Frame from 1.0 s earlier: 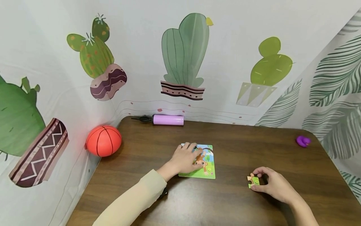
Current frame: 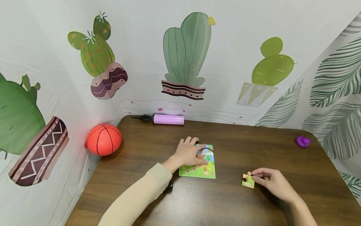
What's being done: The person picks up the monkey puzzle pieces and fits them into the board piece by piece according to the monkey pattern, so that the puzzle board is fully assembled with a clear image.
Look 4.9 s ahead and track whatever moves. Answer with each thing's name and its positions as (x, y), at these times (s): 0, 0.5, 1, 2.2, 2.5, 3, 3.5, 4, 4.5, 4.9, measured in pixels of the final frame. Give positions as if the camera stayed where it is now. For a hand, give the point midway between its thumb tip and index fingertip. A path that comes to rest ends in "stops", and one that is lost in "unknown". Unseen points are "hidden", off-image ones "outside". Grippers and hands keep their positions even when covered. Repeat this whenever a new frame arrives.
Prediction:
green and orange jigsaw piece: (248, 180) (230, 174) (212, 170) (208, 169) stops
left hand: (208, 154) (209, 154) (208, 153) (208, 153) (208, 154) (207, 156) (205, 181) stops
right hand: (253, 177) (235, 170) (216, 166) (212, 167) (211, 168) (213, 167) (223, 165) (225, 166) (211, 171) (210, 173)

